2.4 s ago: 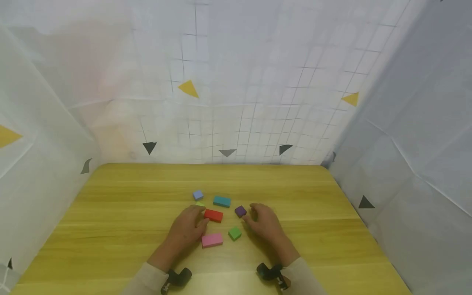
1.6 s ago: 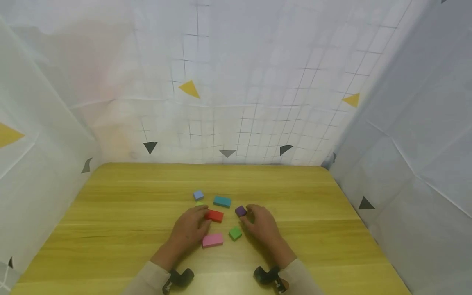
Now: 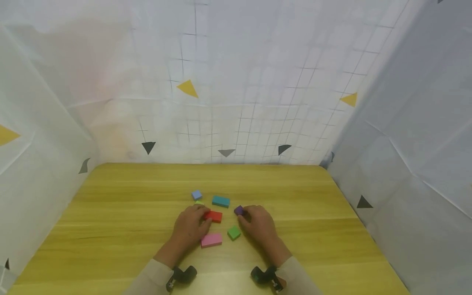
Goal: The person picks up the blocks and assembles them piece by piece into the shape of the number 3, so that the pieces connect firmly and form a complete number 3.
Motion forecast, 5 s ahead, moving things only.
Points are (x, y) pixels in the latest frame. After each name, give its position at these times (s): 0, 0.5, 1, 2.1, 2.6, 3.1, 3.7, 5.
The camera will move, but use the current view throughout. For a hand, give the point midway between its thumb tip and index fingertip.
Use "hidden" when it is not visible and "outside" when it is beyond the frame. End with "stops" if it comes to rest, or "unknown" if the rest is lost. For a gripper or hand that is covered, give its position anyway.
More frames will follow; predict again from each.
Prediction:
purple square block: (239, 211) (238, 212) (236, 214) (233, 216) (231, 217) stops
right hand: (246, 214) (245, 214) (243, 215) (240, 217) stops

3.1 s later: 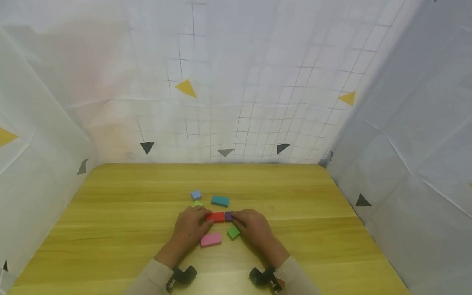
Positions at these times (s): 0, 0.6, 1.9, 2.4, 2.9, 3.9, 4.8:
green square block: (233, 233) (233, 233) (233, 233) (233, 233) (233, 233) (235, 231) (239, 225)
right hand: (237, 218) (237, 219) (237, 218) (239, 217) (239, 224) (238, 234) (243, 228)

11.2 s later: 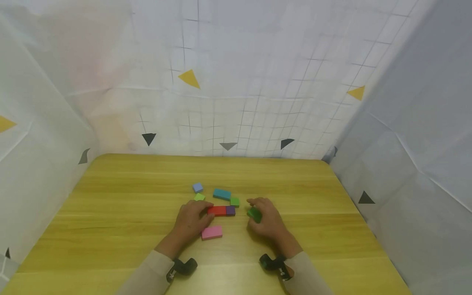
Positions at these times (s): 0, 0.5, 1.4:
green square block: (252, 212) (251, 213) (243, 222)
right hand: (254, 211) (255, 211) (249, 224)

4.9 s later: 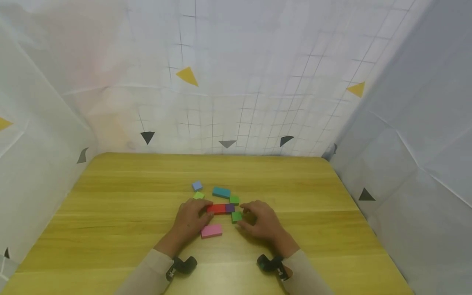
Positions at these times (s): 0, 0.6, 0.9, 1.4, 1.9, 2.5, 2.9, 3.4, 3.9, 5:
green square block: hidden (259, 219) (261, 218) (260, 220) (254, 223) (251, 228) (247, 230) (242, 231) stops
right hand: (244, 216) (253, 214) (258, 215) (265, 220) (259, 225) (254, 230) (252, 232) (249, 235) stops

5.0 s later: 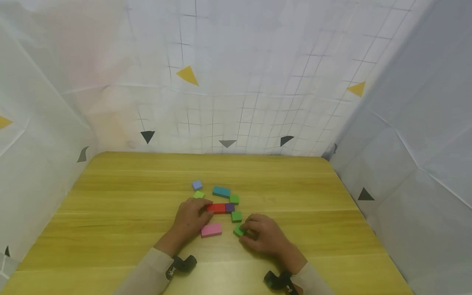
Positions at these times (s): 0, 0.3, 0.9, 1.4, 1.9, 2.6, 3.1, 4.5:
left hand: (218, 208) (218, 208) (218, 208) (218, 208) (218, 208) (217, 207) (216, 206) (223, 235)

